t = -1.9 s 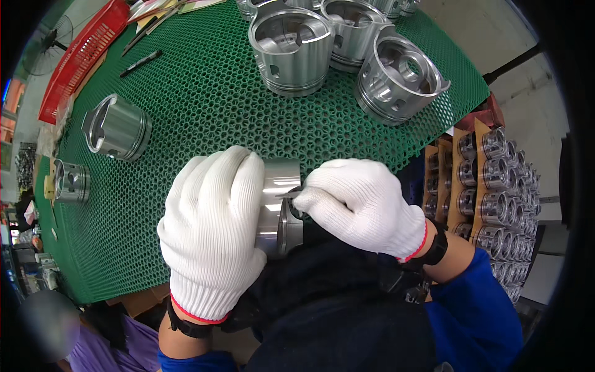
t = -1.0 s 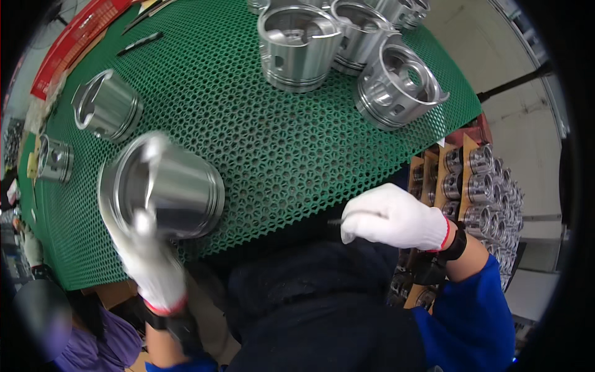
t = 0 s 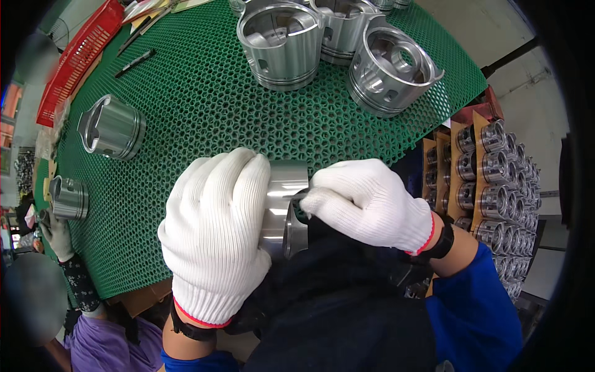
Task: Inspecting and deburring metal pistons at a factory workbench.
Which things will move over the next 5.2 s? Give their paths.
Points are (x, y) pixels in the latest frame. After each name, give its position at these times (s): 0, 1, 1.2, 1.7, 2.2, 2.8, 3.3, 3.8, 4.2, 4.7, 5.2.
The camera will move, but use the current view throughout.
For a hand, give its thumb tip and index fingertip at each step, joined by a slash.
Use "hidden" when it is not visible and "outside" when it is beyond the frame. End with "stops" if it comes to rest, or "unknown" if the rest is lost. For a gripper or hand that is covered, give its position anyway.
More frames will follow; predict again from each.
shiny metal piston: (274, 208) (166, 222) (164, 212) (79, 204) (65, 213) stops
shiny metal piston: (113, 127) (113, 127) (113, 127) (113, 127) (112, 141) (174, 216) (194, 196) (211, 225) (179, 220) (199, 175) (214, 193)
thin metal deburring tool: (298, 196) (322, 159) (324, 151) (309, 166) (326, 162) (324, 116) (303, 161) (327, 276) (381, 212) (320, 151) (324, 250)
left hand: (254, 208)/(262, 164) (178, 252)/(133, 214) (209, 305)/(193, 262) (88, 209)/(78, 208) (125, 158)/(115, 145) (184, 238)/(163, 221) (182, 214)/(181, 206) (253, 274)/(234, 253) (254, 272)/(212, 255) (199, 192)/(191, 180) (252, 238)/(233, 224)
right hand: (305, 213)/(318, 211) (327, 171)/(344, 169) (325, 152)/(343, 155) (316, 171)/(337, 170) (327, 163)/(347, 164) (332, 138)/(296, 110) (281, 184)/(257, 166) (282, 241)/(259, 258) (364, 148)/(329, 153) (303, 162)/(266, 149) (294, 218)/(263, 229)

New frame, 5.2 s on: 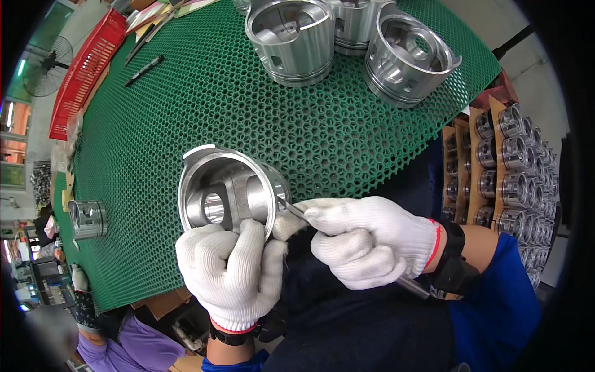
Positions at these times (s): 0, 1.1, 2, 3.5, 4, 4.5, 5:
shiny metal piston: (232, 196) (284, 202) (234, 206) (241, 179) (187, 213) (102, 244) (99, 248)
shiny metal piston: (408, 59) (408, 59) (408, 59) (408, 59) (408, 59) (406, 53) (233, 268)
thin metal deburring tool: (349, 247) (303, 217) (369, 211) (366, 210) (331, 202) (385, 77) (321, 107)
left hand: (275, 239)/(254, 226) (259, 201)/(266, 155) (229, 250)/(163, 206) (231, 164)/(189, 100) (227, 274)/(194, 235) (103, 253)/(82, 239) (250, 306)/(225, 305)
right hand: (316, 216)/(285, 230) (320, 214)/(344, 209) (371, 220)/(366, 237) (375, 212)/(385, 210) (348, 209)/(325, 200) (408, 91)/(393, 85) (335, 103)/(264, 101)

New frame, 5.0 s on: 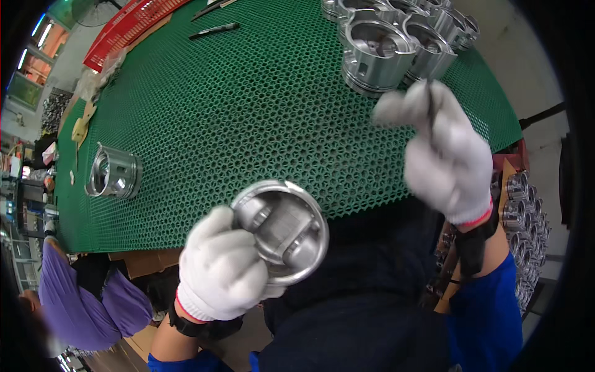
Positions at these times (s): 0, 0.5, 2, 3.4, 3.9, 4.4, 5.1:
shiny metal piston: (278, 232) (292, 155) (295, 141) (348, 190) (339, 156) (254, 173) (343, 189)
thin metal deburring tool: (431, 116) (391, 157) (396, 155) (377, 182) (373, 190) (404, 215) (396, 190)
left hand: (275, 277)/(256, 268) (281, 148)/(275, 140) (298, 160)/(291, 148) (329, 187)/(354, 143) (336, 124)/(346, 104) (285, 203)/(200, 148) (326, 185)/(357, 136)
right hand: (440, 117)/(395, 95) (383, 160)/(361, 142) (381, 165)/(362, 141) (387, 189)/(391, 195) (383, 194)/(402, 198) (405, 219)/(398, 231) (403, 197)/(397, 202)

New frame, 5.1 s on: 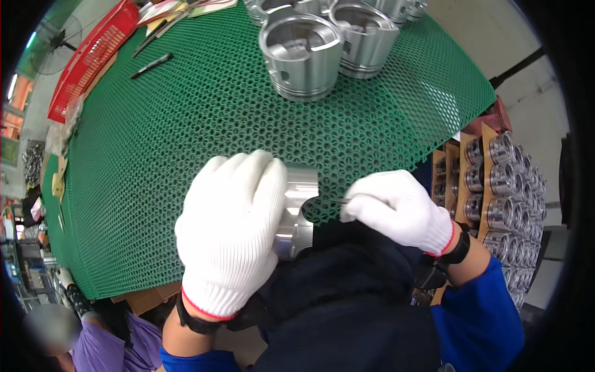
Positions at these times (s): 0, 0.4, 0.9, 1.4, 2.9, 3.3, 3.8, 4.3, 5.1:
shiny metal piston: (284, 212) (286, 205) (276, 170) (105, 211) (90, 215) (90, 215) (90, 215) (90, 215) hidden
shiny metal piston: (300, 57) (300, 57) (300, 57) (300, 57) (234, 220) (239, 179) (250, 218) (237, 192) (222, 168)
thin metal deburring tool: (341, 201) (303, 192) (321, 208) (383, 138) (391, 124) (341, 140) (353, 252) (400, 222) (316, 149)
left hand: (262, 214)/(277, 161) (258, 205)/(275, 154) (251, 144)/(267, 118) (92, 212)/(78, 200) (241, 258)/(224, 250) (223, 161)/(219, 154) (293, 267)/(284, 247) (290, 279)/(244, 250) (197, 179)/(189, 176)
right hand: (349, 208)/(347, 211) (313, 199)/(332, 207) (334, 208)/(360, 198) (386, 142)/(402, 144) (393, 132)/(381, 116) (324, 154)/(294, 138) (334, 242)/(309, 249) (377, 189)/(346, 193) (340, 160)/(320, 138)

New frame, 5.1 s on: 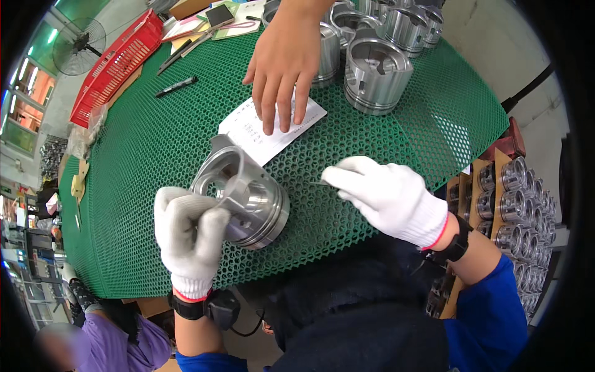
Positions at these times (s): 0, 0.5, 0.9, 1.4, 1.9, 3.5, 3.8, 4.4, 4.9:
shiny metal piston: (241, 195) (168, 209) (160, 215) (160, 215) (160, 215) (160, 215) (160, 215) (163, 219) (199, 230)
thin metal deburring tool: (327, 184) (349, 168) (396, 202) (435, 192) hidden hidden hidden (348, 262) (408, 224)
white printed paper slip: (272, 126) (272, 126) (266, 128) (311, 187) (463, 220) (487, 119) hidden hidden hidden
green perforated rubber mat: (265, 149) (265, 149) (265, 149) (265, 149) (341, 114) (273, 118) (265, 149) stops
left hand: (218, 207)/(211, 204) (199, 230)/(184, 206) (217, 141)/(212, 119) (240, 132)/(247, 127) (458, 157)/(470, 126) (457, 138)/(464, 110) (451, 258)/(477, 210) (172, 240)/(162, 226) (192, 266)/(174, 246)
right hand: (349, 195)/(331, 174) (331, 179)/(323, 161) (394, 210)/(390, 188) (424, 207)/(428, 173) (473, 219)/(464, 211) (502, 136)/(495, 128) (498, 185)/(473, 184) (362, 265)/(340, 259) (406, 197)/(381, 194)

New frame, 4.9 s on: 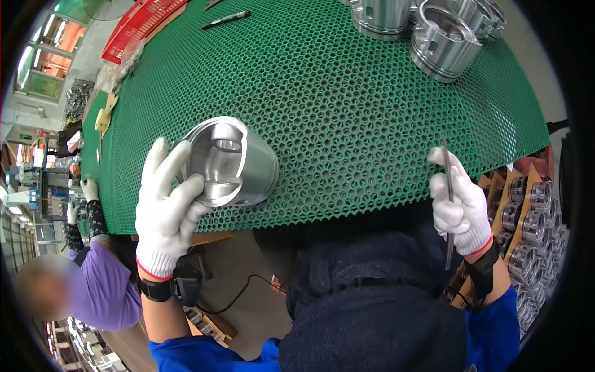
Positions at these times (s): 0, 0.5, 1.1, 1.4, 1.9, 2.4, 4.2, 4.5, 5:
shiny metal piston: (229, 164) (284, 133) (282, 133) (286, 123) (298, 145) (307, 163) (364, 188) (331, 185) (348, 178)
thin metal deburring tool: (450, 200) (393, 135) (414, 184) (446, 196) (401, 140) (406, 238) hidden (405, 192) (363, 197)
left hand: (215, 203)/(198, 179) (277, 130)/(280, 115) (323, 192)/(273, 132) (286, 180)/(265, 156) (280, 145)/(282, 139) (331, 220)/(332, 194) (362, 196)/(357, 168) (312, 188)/(326, 139) (328, 167)/(350, 126)
right hand: (453, 170)/(428, 162) (382, 139)/(355, 114) (424, 192)/(398, 174) (451, 187)/(424, 173) (387, 149)/(363, 126) (380, 199)/(358, 211) (442, 127)/(429, 136) (409, 206)/(405, 202) (378, 202)/(397, 201)

